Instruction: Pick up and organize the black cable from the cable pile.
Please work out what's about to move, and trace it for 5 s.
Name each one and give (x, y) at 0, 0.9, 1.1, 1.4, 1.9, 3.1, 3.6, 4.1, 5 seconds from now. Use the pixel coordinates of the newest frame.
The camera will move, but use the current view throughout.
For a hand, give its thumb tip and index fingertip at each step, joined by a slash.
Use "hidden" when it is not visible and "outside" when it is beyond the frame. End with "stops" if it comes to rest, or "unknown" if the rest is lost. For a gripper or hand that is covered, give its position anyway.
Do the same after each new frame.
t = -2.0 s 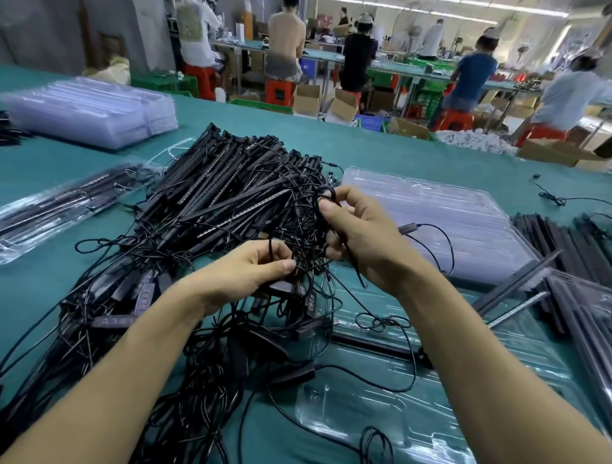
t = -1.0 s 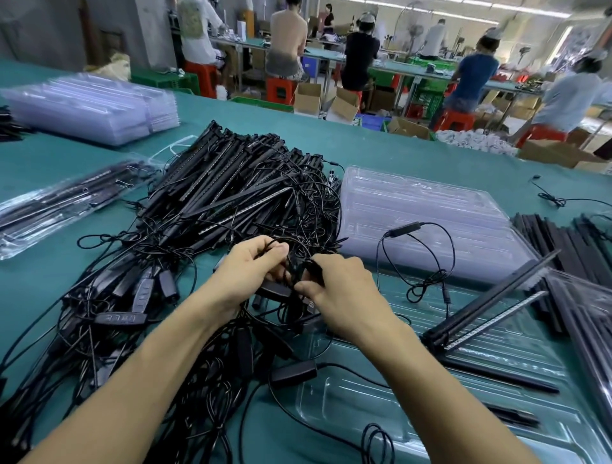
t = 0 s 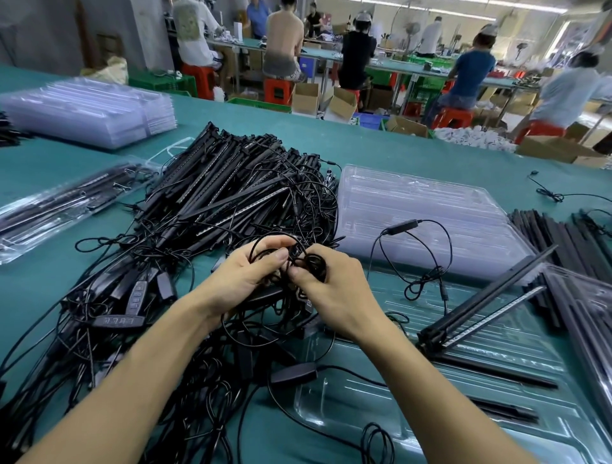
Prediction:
coiled black USB cable: (308, 265) (311, 264) (306, 268) (328, 259) (352, 259) (435, 178) (413, 231) (419, 208) (581, 176)
tangled bunch of black cables with controllers: (268, 297) (267, 302) (274, 303) (280, 304) (288, 308) (298, 303) (292, 299) (284, 294) (271, 273)
left hand: (288, 252)/(301, 245) (285, 247)/(271, 255) (284, 236)/(280, 243) (272, 230)/(275, 250) (270, 222)/(279, 256) (311, 292)/(305, 274) (287, 244)/(282, 267) (249, 224)/(250, 249) (250, 250)/(248, 249)
right hand: (288, 267)/(297, 275) (267, 280)/(294, 285) (277, 278)/(299, 291) (291, 260)/(293, 279) (315, 279)/(342, 283) (431, 145)/(421, 164) (376, 232)/(375, 228) (391, 190)/(389, 188) (569, 144)/(552, 157)

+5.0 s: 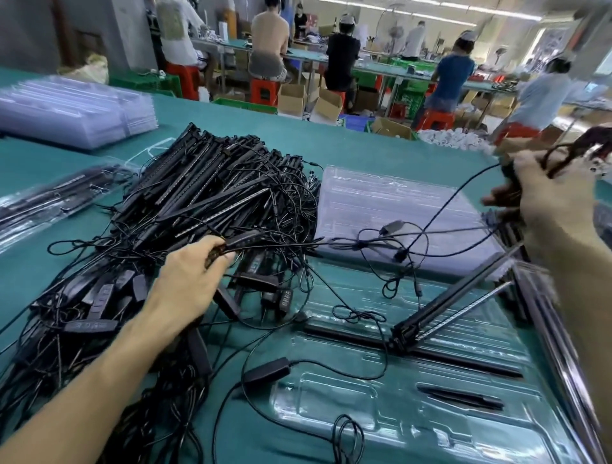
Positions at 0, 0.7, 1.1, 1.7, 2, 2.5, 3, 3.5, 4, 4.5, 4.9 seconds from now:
folded black LED light bars with attached cable: (451, 300) (451, 300) (451, 300) (485, 308) (486, 304) (489, 311) (492, 302) (493, 299) (479, 276) (444, 207) (500, 154)
coiled black USB cable: (535, 177) (522, 215) hidden hidden hidden hidden hidden hidden hidden hidden hidden
tangled bunch of black cables with controllers: (249, 273) (184, 275) (176, 270) (194, 253) (218, 241) (194, 255) (194, 255) (235, 252) (232, 249) (236, 247) (248, 242)
black cable with inline controller and tied loop: (266, 373) (266, 373) (266, 373) (253, 342) (264, 338) (276, 347) (206, 335) (300, 356) stops
left hand: (228, 251)/(226, 250) (157, 265)/(165, 223) (330, 312)/(360, 284) (199, 234)/(187, 249) (205, 246)/(223, 206) (275, 336)/(278, 314) (197, 300)/(210, 281) (272, 268)/(279, 258) (265, 276)/(255, 276) (296, 256)/(303, 241) (288, 231)/(290, 231)
right hand: (525, 147)/(510, 159) (507, 220)/(496, 195) (426, 344)/(382, 277) (433, 328)/(399, 296) (433, 314)/(402, 280) (432, 320)/(400, 286) (431, 305)/(408, 269) (430, 302)/(402, 267) (433, 281)/(410, 240) (411, 224)/(419, 166) (462, 166)/(523, 109)

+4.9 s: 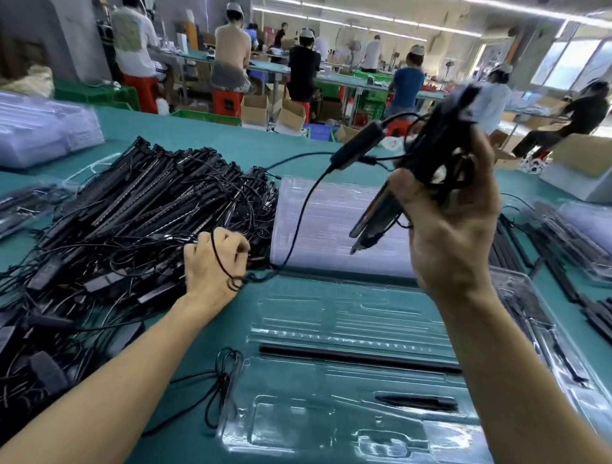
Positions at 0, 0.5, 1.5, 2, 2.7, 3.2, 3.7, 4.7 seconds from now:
folded black LED light bars with attached cable: (418, 165) (365, 257) (233, 270) (266, 274) (265, 234) (281, 247) (259, 244) (322, 275)
left hand: (241, 246)/(244, 246) (344, 283)/(340, 262) (254, 273)/(246, 271) (293, 273)/(282, 263) (238, 251)/(256, 202) (239, 239)/(274, 204) (275, 193)/(271, 208) (254, 208)/(272, 224)
right hand: (391, 177)/(441, 120) (390, 239)/(380, 222) (532, 191)/(540, 193) (363, 270)/(372, 249) (361, 292)/(359, 309) (421, 261)/(425, 280) (359, 280)/(342, 250) (378, 326)/(362, 284)

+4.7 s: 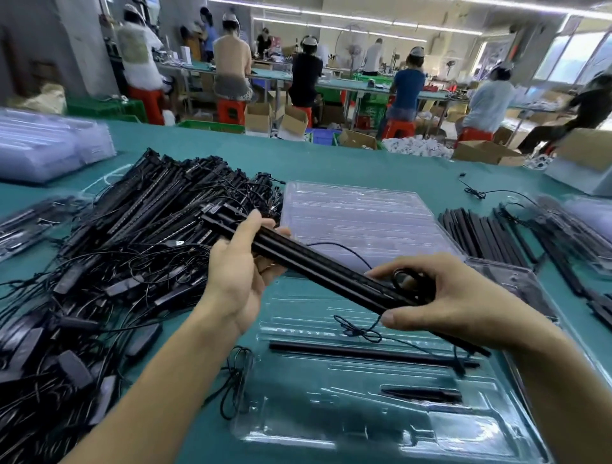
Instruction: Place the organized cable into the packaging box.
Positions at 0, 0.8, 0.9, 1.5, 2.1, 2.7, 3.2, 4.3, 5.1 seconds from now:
folded black LED light bars with attached cable: (325, 273) (329, 277) (338, 309) (339, 331) (347, 351) (360, 373) (355, 374) (352, 371) (341, 367)
left hand: (260, 212)/(277, 227) (284, 261)/(282, 253) (288, 282)/(284, 265) (282, 296)/(268, 296) (299, 365)/(299, 324) (300, 376)/(303, 323) (308, 381)/(311, 347) (308, 387)/(307, 340) (290, 363)/(286, 345)
right hand: (379, 318)/(362, 279) (405, 311)/(405, 279) (402, 300)/(398, 259) (392, 288)/(397, 278) (405, 351)/(405, 331) (434, 371)/(440, 358) (432, 375)/(433, 368) (406, 376)/(411, 368) (403, 393)/(408, 391)

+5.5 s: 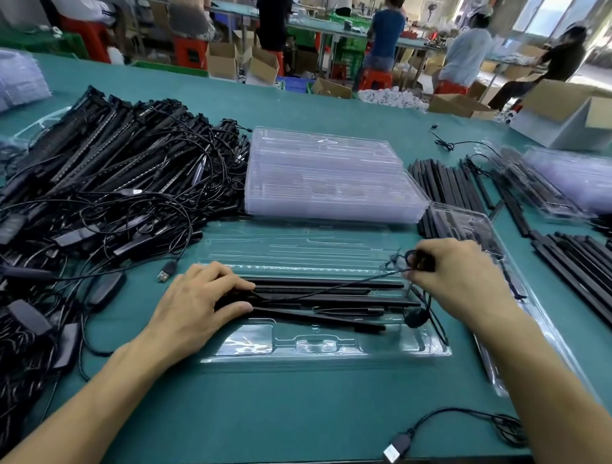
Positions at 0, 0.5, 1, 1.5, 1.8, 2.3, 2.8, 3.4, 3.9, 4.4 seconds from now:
folded black LED light bars with attached cable: (306, 304) (306, 305) (306, 305) (307, 305) (307, 305) (306, 305) (306, 306) (305, 305) (298, 306) (293, 303)
left hand: (253, 302)/(253, 288) (257, 304)/(249, 292) (249, 304)/(249, 292) (256, 302)/(254, 292) (256, 299)/(254, 298) (258, 301)/(255, 294) (259, 304)/(254, 296) (259, 299)/(257, 291) (387, 436)/(402, 402) (430, 300)/(387, 231)
right hand: (401, 272)/(415, 269) (466, 237)/(465, 228) (434, 280)/(414, 279) (405, 295)/(414, 290) (404, 297)/(413, 295) (400, 303)/(404, 297) (488, 199)/(485, 161) (428, 283)/(425, 242) (474, 204)/(479, 208) (487, 215)/(449, 213)

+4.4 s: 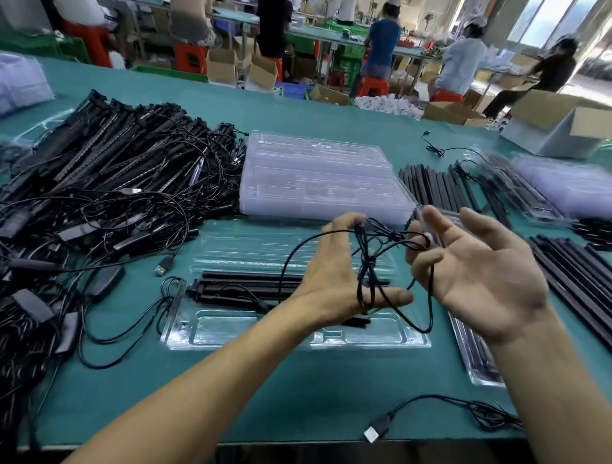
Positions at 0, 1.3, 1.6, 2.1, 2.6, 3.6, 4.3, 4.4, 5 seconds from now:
folded black LED light bars with attached cable: (282, 295) (295, 299) (293, 299) (293, 299) (292, 299) (292, 299) (289, 298) stops
left hand: (409, 292)/(371, 229) (271, 223)/(278, 239) (217, 213)/(227, 232) (244, 286)/(273, 296) (267, 230)/(297, 239) (284, 219)/(288, 226) (358, 396)/(352, 307) (380, 386)/(367, 311) (379, 353)/(353, 353)
right hand: (457, 213)/(425, 212) (398, 286)/(396, 279) (411, 269)/(396, 257) (437, 294)/(447, 271) (329, 333)/(334, 325) (357, 325)/(352, 323) (434, 294)/(422, 286) (413, 300)/(395, 286) (375, 288)/(361, 272)

